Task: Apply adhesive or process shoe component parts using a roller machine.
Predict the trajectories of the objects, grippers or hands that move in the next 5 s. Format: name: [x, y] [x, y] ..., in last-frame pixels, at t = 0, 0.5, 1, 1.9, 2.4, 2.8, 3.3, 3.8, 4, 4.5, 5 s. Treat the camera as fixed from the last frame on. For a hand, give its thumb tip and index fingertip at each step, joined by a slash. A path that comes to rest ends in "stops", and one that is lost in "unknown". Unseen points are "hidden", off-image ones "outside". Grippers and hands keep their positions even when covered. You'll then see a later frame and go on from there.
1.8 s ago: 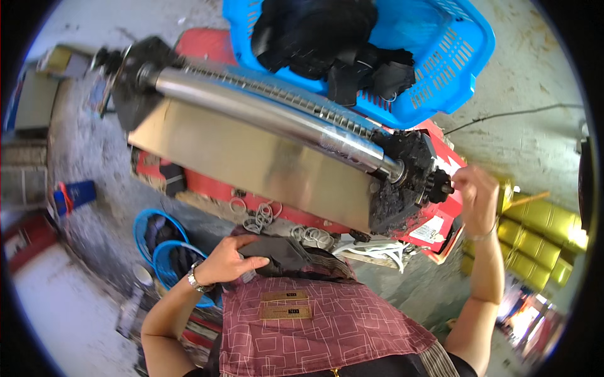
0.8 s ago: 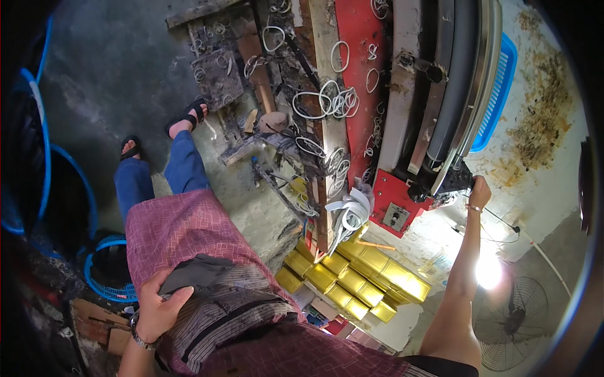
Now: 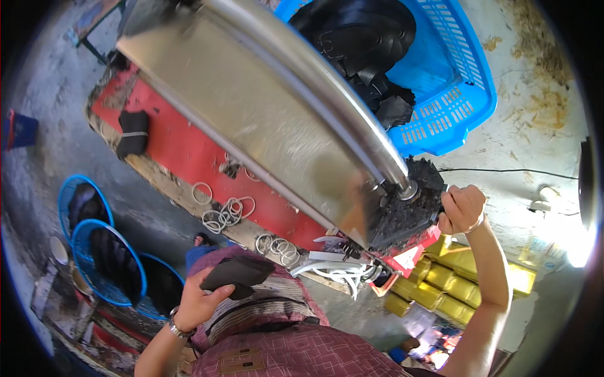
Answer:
stack of black shoe pieces: [238, 274] [233, 287] [194, 293] [182, 293] [177, 295] [170, 287] [171, 269] [170, 268] [173, 273] [175, 280] [217, 263]
black adjustment knob: [444, 203] [426, 200] [437, 200] [450, 196] [452, 204] stops
left hand: [232, 287]/[230, 276] [226, 302]/[227, 286] [190, 302]/[191, 295] [180, 304]/[181, 296] [176, 307]/[176, 297] [169, 298]/[170, 289] [170, 280]/[171, 272] [169, 279]/[170, 270] [172, 284]/[172, 275] [173, 292]/[173, 282] [209, 281]/[207, 261]
right hand: [444, 205]/[447, 192] [452, 175]/[461, 189] [481, 175]/[483, 181] [484, 158]/[484, 181] [458, 64]/[465, 53] unknown

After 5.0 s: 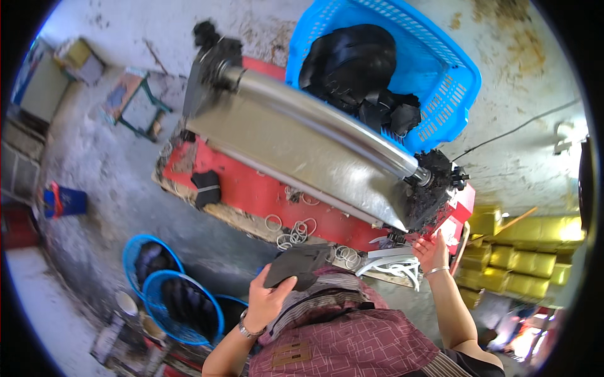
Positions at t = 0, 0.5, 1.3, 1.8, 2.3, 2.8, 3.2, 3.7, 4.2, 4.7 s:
stack of black shoe pieces: [297, 265] [334, 228] [348, 207] [345, 216] [331, 205] [338, 212] [356, 218] [365, 197] [368, 190] [372, 186]
left hand: [292, 279]/[289, 266] [330, 238]/[323, 222] [341, 212]/[343, 199] [340, 221]/[337, 208] [325, 212]/[321, 198] [327, 217]/[327, 201] [345, 225]/[349, 209] [351, 203]/[359, 185] [343, 196]/[366, 176] [351, 189]/[369, 172]
right hand: [438, 231]/[429, 234] [386, 258]/[397, 252] [433, 210]/[451, 207] [383, 235]/[381, 244] [390, 229]/[390, 217] [371, 141]/[379, 154] [392, 136]/[401, 123] [440, 181]/[448, 165] [402, 124]/[389, 124] [379, 123]/[367, 125]

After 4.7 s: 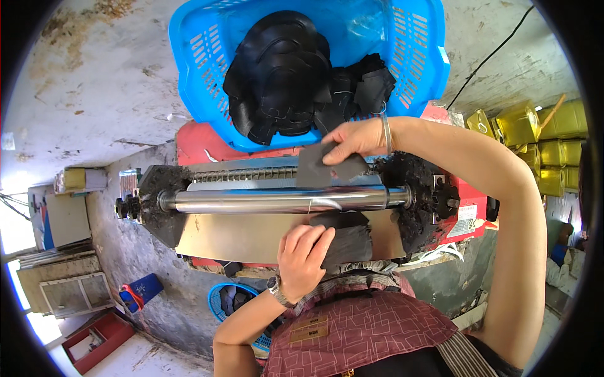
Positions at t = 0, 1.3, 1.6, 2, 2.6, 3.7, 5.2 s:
stack of black shoe pieces: [342, 239] [361, 269] [350, 257] [341, 238] [346, 237] [349, 240] [354, 253]
glue-coated black shoe piece: [328, 166] [341, 178] [340, 177] [338, 177] [336, 168] [335, 184] [332, 178]
left hand: [322, 249]/[330, 232] [337, 269]/[348, 254] [330, 261]/[337, 247] [318, 253]/[322, 236] [324, 245]/[333, 228] [330, 250]/[333, 236] [329, 249]/[331, 235]
right hand: [324, 161]/[317, 162] [338, 175]/[332, 174] [337, 172]/[333, 171] [335, 173]/[332, 172] [328, 161]/[313, 152] [334, 181]/[328, 180] [329, 167]/[325, 174]

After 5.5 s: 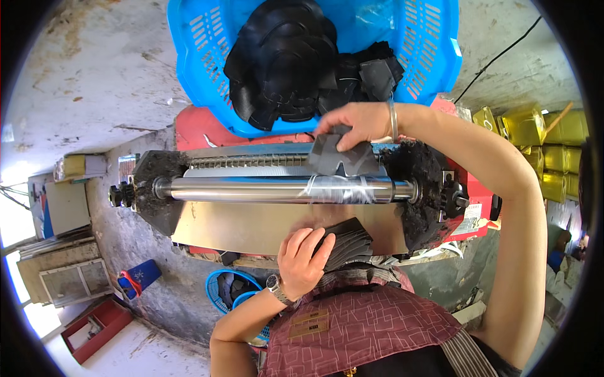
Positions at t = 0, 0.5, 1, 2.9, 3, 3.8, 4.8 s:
glue-coated black shoe piece: [343, 156] [343, 162] [340, 161] [377, 82] stops
glue-coated black shoe piece: hidden hidden hidden [342, 159] [338, 152] [342, 161] [337, 146]
right hand: [337, 154]/[323, 147] [342, 156]/[329, 149] [338, 159]/[327, 152] [336, 164]/[330, 160] [332, 156]/[325, 154] [342, 159]/[325, 153] [338, 148]/[320, 142]

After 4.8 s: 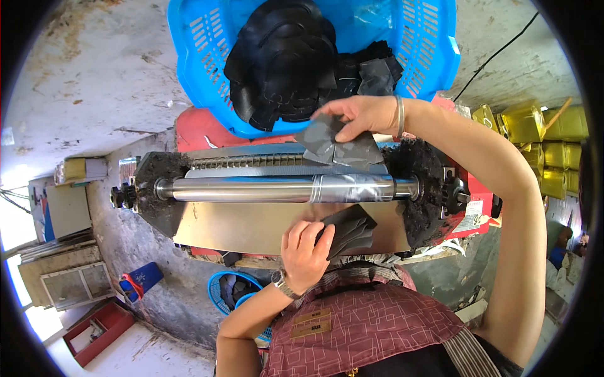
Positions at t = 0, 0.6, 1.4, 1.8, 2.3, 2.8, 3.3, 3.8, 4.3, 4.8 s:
stack of black shoe pieces: [347, 230] [347, 236] [352, 241] [344, 231] [348, 228] [350, 229] [359, 242] hidden hidden hidden
glue-coated black shoe piece: [340, 144] [379, 76] [380, 76] [380, 76] [380, 76] [380, 76] [380, 76] [380, 76] [380, 76] hidden
glue-coated black shoe piece: hidden hidden [347, 162] [340, 162] [342, 145] [349, 173] [347, 179] [348, 173] [357, 118] [375, 78]
left hand: [330, 241]/[335, 227] [327, 246]/[335, 234] [332, 255]/[340, 239] [327, 242]/[332, 235] [325, 247]/[334, 228] [337, 252]/[339, 231] [343, 244]/[344, 233] [333, 243]/[338, 242] [306, 275]/[310, 270] [289, 276]/[293, 271]
right hand: [340, 147]/[322, 141] [386, 71]/[378, 50] [340, 159]/[335, 152] [339, 152]/[334, 154] [341, 138]/[330, 128] [348, 164]/[337, 160] [345, 171]/[331, 166] [346, 164]/[334, 163] [353, 106]/[344, 108] [355, 136]/[367, 131]

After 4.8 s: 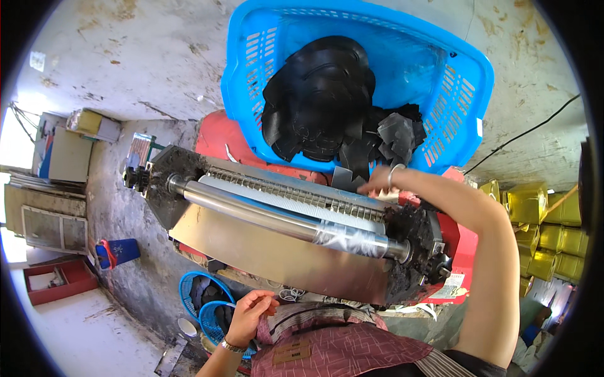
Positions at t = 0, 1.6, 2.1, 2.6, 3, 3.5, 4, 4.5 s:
banded bundle of black shoe pieces: [214, 264] [214, 264] [218, 251] [216, 268] [266, 272] stops
left hand: [267, 299]/[272, 296] [231, 321]/[227, 305] [223, 253]/[209, 237] [209, 261]/[214, 259] [262, 269]/[260, 261] [306, 216]/[304, 194] [359, 210]/[347, 212] [403, 223]/[405, 211]
right hand: [362, 187]/[374, 185] [202, 276]/[209, 267] [233, 269]/[227, 258] [265, 300]/[263, 297] [250, 238]/[262, 219] [319, 204]/[332, 210] [370, 197]/[381, 188] [390, 267]/[405, 246]

